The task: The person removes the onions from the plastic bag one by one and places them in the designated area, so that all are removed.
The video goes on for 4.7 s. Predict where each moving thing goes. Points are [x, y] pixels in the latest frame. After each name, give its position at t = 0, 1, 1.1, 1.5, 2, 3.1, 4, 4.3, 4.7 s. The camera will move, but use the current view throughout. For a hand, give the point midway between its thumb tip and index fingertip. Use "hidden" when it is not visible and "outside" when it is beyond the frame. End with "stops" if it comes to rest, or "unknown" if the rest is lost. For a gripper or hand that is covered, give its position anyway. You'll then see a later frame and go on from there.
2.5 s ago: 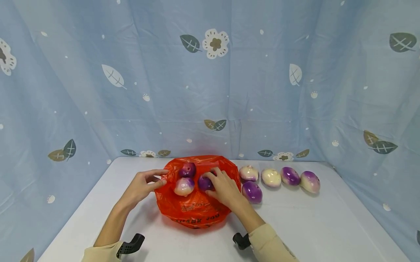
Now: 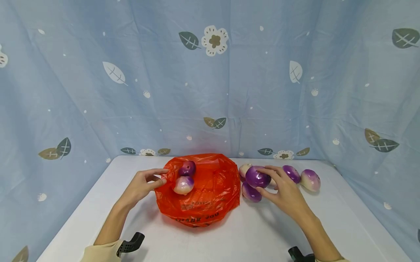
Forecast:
purple onion: [258, 177] [273, 184] [273, 185] [273, 187] stops
right hand: [258, 182] [273, 187] [273, 188] [273, 191] [273, 192] [276, 192] [276, 190] stops

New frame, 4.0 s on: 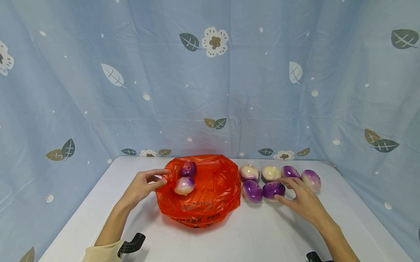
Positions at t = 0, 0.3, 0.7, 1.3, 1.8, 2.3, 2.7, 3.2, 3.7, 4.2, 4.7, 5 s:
right hand: [277, 190] [276, 190] [275, 189] [262, 184] [243, 181] [223, 185] [212, 191] [201, 196] [193, 195] [184, 190] [180, 190] [180, 190]

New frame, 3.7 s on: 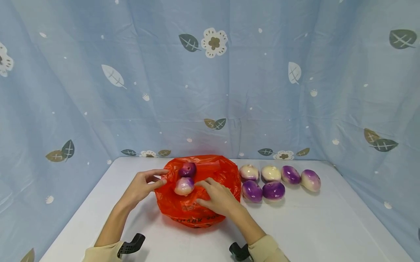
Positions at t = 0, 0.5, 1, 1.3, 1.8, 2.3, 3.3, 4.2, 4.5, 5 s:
white and purple onion: [184, 186] [184, 186] [183, 187] [183, 187] [184, 187] [184, 188] [189, 193] [195, 193] [201, 192] [212, 188]
right hand: [193, 195] [184, 190] [180, 191] [180, 190] [180, 189] [181, 190] [186, 196] [192, 196] [198, 195] [209, 191]

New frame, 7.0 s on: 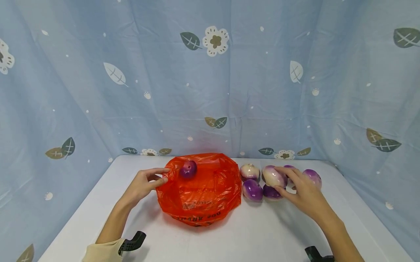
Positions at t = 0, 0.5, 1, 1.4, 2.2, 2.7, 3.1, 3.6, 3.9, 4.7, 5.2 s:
white and purple onion: [274, 177] [287, 176] [294, 179] [297, 185] [297, 191] [296, 193] stops
right hand: [276, 181] [289, 179] [297, 182] [298, 187] [297, 193] [297, 194] [296, 193] [296, 194] [297, 194] [296, 189] [288, 188]

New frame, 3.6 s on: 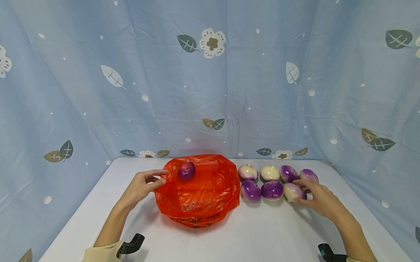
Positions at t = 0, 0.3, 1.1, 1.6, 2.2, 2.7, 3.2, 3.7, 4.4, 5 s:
right hand: [294, 194] [294, 194] [294, 188] [286, 187] [267, 186] [245, 185] [226, 184] [212, 186] [200, 186] [192, 179]

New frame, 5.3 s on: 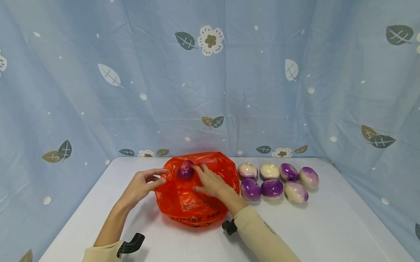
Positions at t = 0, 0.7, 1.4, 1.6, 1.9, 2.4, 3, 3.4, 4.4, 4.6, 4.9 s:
purple onion: [186, 170] [185, 171] [184, 174] [184, 175] [184, 175] [187, 175] [191, 179] [198, 182] [239, 178] [247, 177] [257, 176]
right hand: [189, 177] [185, 177] [182, 177] [182, 177] [181, 176] [182, 177] [186, 181] [192, 185] [238, 180] [246, 179] [258, 179]

